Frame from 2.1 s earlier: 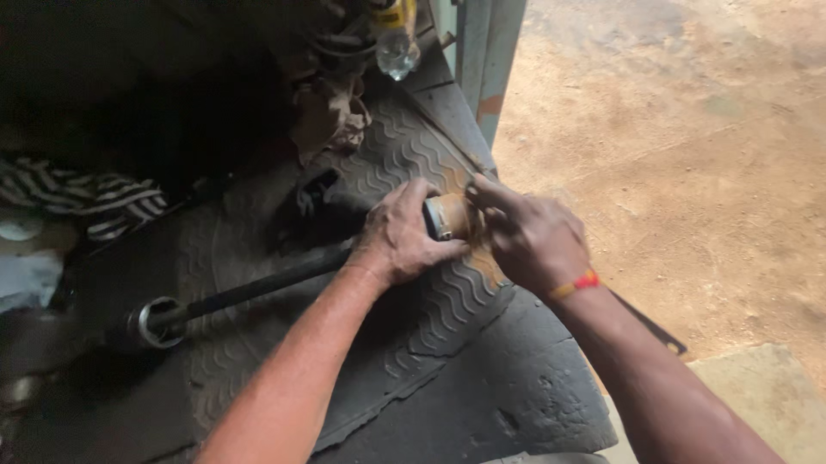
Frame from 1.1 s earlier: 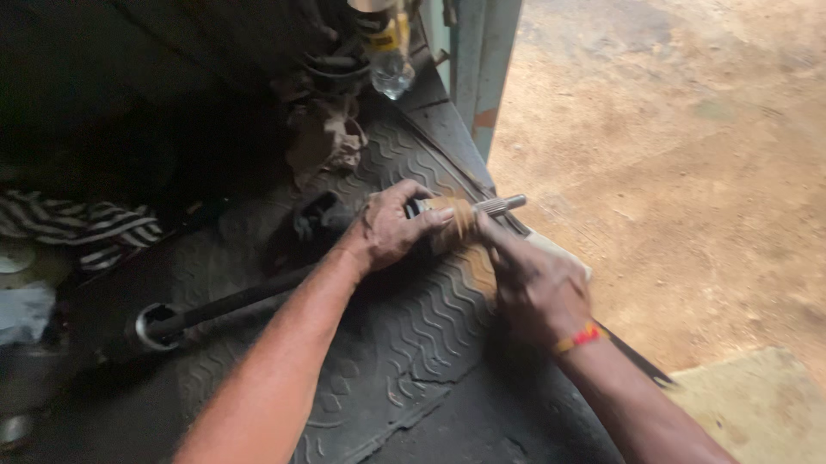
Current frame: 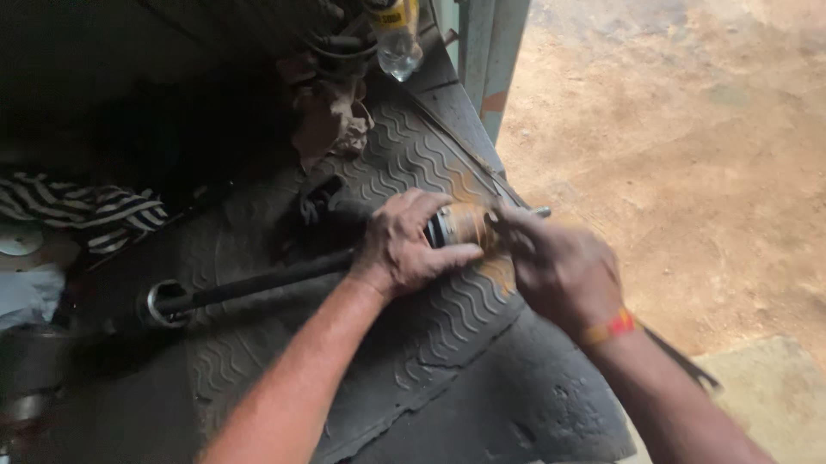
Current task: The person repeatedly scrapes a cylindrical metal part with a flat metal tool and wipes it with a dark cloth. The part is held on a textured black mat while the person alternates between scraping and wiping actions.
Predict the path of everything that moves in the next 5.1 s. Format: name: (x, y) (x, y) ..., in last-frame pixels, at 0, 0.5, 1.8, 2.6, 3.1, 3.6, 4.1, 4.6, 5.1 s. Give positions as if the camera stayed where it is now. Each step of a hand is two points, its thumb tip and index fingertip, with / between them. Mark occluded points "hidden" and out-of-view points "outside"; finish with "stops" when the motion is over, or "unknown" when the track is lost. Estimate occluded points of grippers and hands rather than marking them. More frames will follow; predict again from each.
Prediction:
black axle shaft with rusty cylindrical joint: (328, 264) (330, 263) (328, 256) (322, 251) (321, 246) (329, 265) (329, 264) (328, 260) (329, 256)
flat metal hacksaw blade: (656, 338) (515, 219) (632, 338) (613, 317) (651, 366) (655, 308) (632, 323) (640, 360) (626, 332)
left hand: (477, 252)/(446, 200) (478, 243)/(446, 199) (470, 222)/(442, 187) (454, 184)/(440, 188) (467, 244)/(432, 185) (479, 264)/(439, 200) (480, 253)/(438, 197) (478, 245)/(436, 201) (472, 225)/(442, 193)
right hand: (506, 233)/(492, 207) (514, 221)/(498, 189) (515, 236)/(499, 199) (503, 212)/(494, 181) (536, 257)/(529, 217) (506, 217)/(488, 191) (511, 219)/(494, 189) (522, 244)/(504, 209) (518, 227)/(503, 195)

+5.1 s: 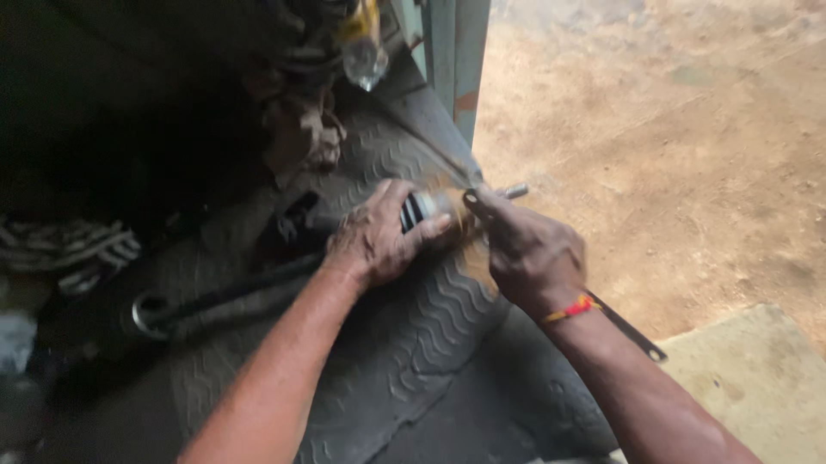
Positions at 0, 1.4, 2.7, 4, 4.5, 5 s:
flat metal hacksaw blade: (607, 311) (643, 302) (627, 294) (457, 191) (613, 305) (612, 309)
left hand: (447, 221)/(417, 191) (462, 250)/(428, 194) (459, 248)/(423, 199) (464, 253)/(432, 196) (459, 244)/(426, 194) (460, 231)/(426, 190)
right hand: (493, 218)/(475, 187) (497, 204)/(476, 180) (484, 205)/(468, 196) (468, 215)/(458, 183) (477, 212)/(468, 187) (477, 205)/(461, 192)

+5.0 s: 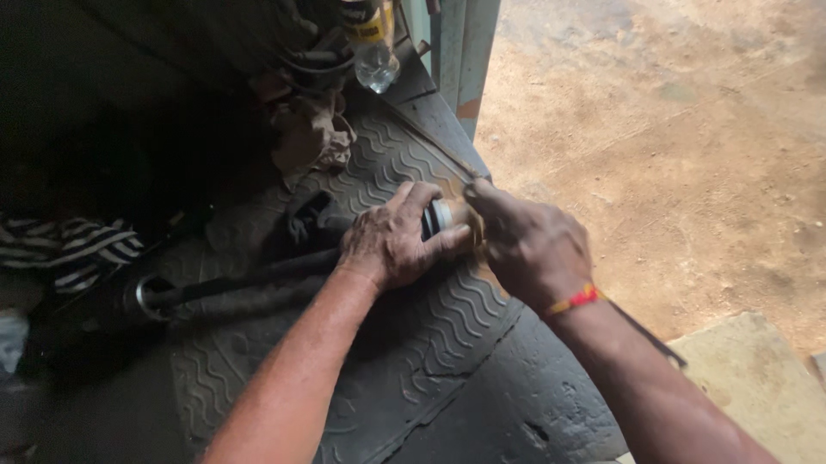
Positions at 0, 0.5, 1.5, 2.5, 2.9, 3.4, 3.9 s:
black axle shaft with rusty cylindrical joint: (318, 262) (318, 255) (307, 252) (306, 243) (312, 272) (310, 264) (310, 260)
flat metal hacksaw blade: (619, 311) (623, 340) (495, 191) (599, 300) (654, 330) (626, 306) (607, 310)
left hand: (469, 234)/(434, 194) (455, 202)/(435, 188) (448, 186)/(438, 193) (442, 172)/(427, 159) (458, 259)/(422, 203) (451, 229)/(423, 191) (449, 217)/(427, 195)
right hand: (486, 209)/(470, 196) (498, 232)/(482, 207) (514, 209)/(503, 180) (500, 260)/(475, 228) (540, 245)/(528, 220) (491, 211)/(475, 189) (489, 221)/(474, 195)

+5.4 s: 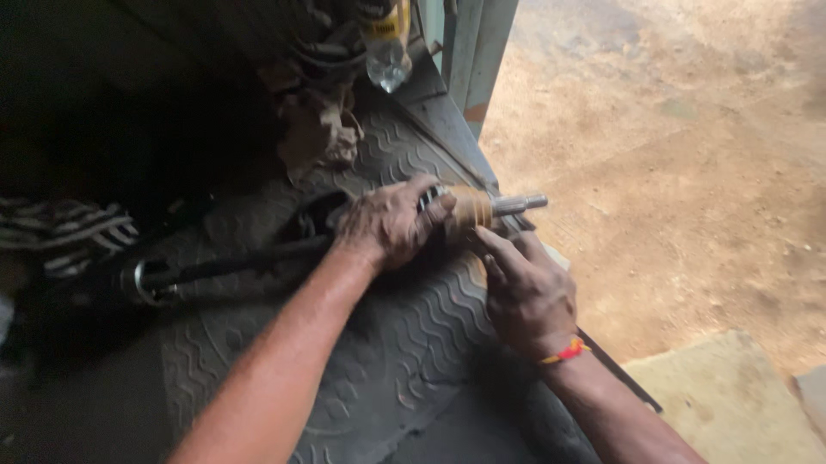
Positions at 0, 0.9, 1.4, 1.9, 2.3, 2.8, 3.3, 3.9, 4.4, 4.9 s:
black axle shaft with rusty cylindrical joint: (314, 246) (316, 241) (317, 239) (323, 238) (315, 272) (333, 247) (332, 236) (333, 240) (327, 242) (325, 243)
flat metal hacksaw blade: (601, 356) (510, 220) (497, 194) (504, 202) (503, 212) (506, 196) (506, 208) (513, 196) (495, 195) (489, 193)
left hand: (454, 197)/(436, 180) (453, 186)/(435, 176) (453, 181)/(436, 182) (465, 231)/(440, 167) (462, 270)/(440, 207) (479, 224)/(453, 184) (469, 199)/(450, 181) (467, 203)/(451, 181) (468, 208)/(450, 185) (469, 218)/(450, 188)
right hand: (487, 259)/(480, 230) (522, 234)/(511, 206) (510, 211)/(498, 188) (520, 227)/(505, 196) (520, 243)/(505, 211) (523, 209)/(506, 190) (516, 225)/(505, 200) (519, 200)/(521, 177) (505, 213)/(496, 205) (485, 196)/(480, 189)

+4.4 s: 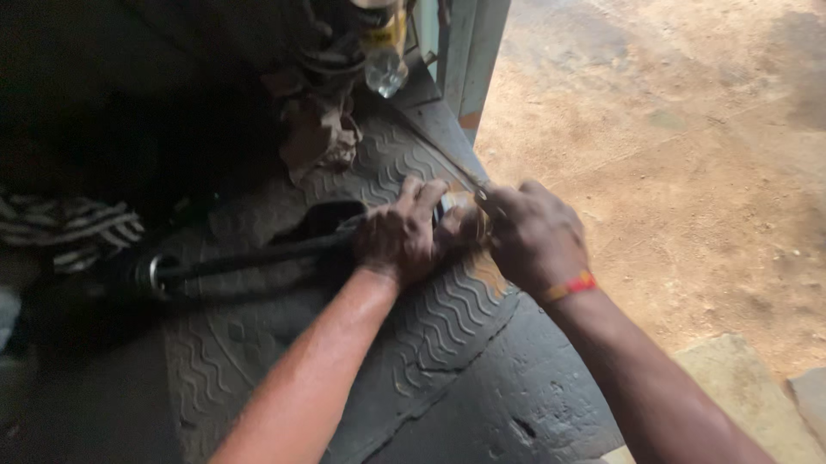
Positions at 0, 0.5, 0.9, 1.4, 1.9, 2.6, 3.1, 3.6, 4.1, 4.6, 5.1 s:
black axle shaft with rusty cylindrical joint: (325, 244) (323, 245) (325, 242) (328, 235) (329, 237) (333, 233) (337, 228) (328, 234) stops
flat metal hacksaw blade: (485, 198) (480, 196) (475, 194) (479, 195) (484, 195) (493, 194) (603, 328) (606, 205) (607, 209) (607, 218) (601, 213)
left hand: (460, 210)/(443, 189) (461, 220)/(443, 192) (455, 201)/(440, 187) (452, 180)/(435, 190) (452, 179)/(439, 184) (448, 182)/(433, 180) (463, 204)/(431, 171) (457, 211)/(426, 181) (457, 207)/(426, 177) stops
right hand: (495, 215)/(486, 209) (475, 198)/(471, 192) (483, 206)/(474, 182) (495, 212)/(479, 188) (500, 219)/(486, 192) (502, 202)/(488, 185) (504, 207)/(506, 174) (484, 192)/(476, 175) (492, 191)/(479, 185) (491, 193)/(477, 181) (491, 184)/(475, 180)

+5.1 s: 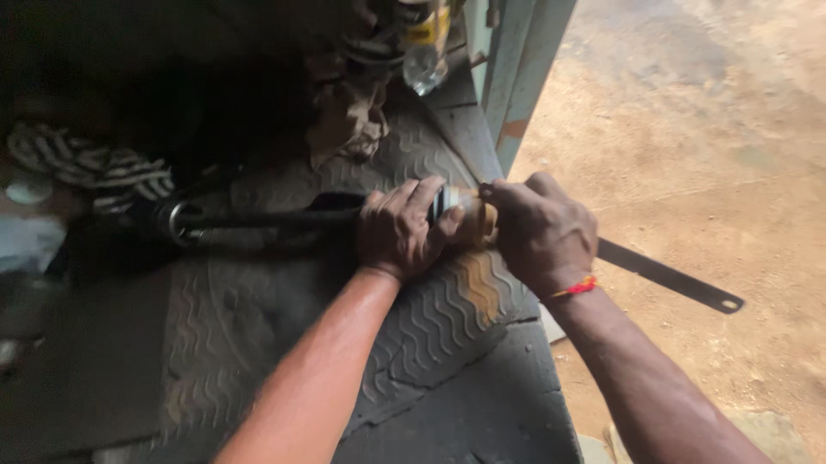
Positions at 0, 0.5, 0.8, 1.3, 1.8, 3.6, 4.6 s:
black axle shaft with rusty cylindrical joint: (336, 220) (332, 214) (334, 214) (333, 214) (332, 204) (328, 230) (332, 226)
flat metal hacksaw blade: (614, 254) (609, 292) (675, 359) (617, 439) (508, 413) hidden hidden
dark cloth: (334, 202) (334, 202) (334, 202) (334, 202) (334, 202) (383, 129) (431, 202)
left hand: (462, 211)/(437, 184) (462, 204)/(440, 179) (459, 191)/(439, 192) (451, 187)/(437, 198) (446, 178)/(434, 191) (460, 280)/(431, 200) (444, 246)/(429, 216)
right hand: (504, 199)/(488, 192) (501, 227)/(491, 215) (557, 264)/(558, 256) (521, 401)/(506, 359) (527, 400)/(544, 418) (421, 104)/(409, 71) (431, 237)/(454, 182)

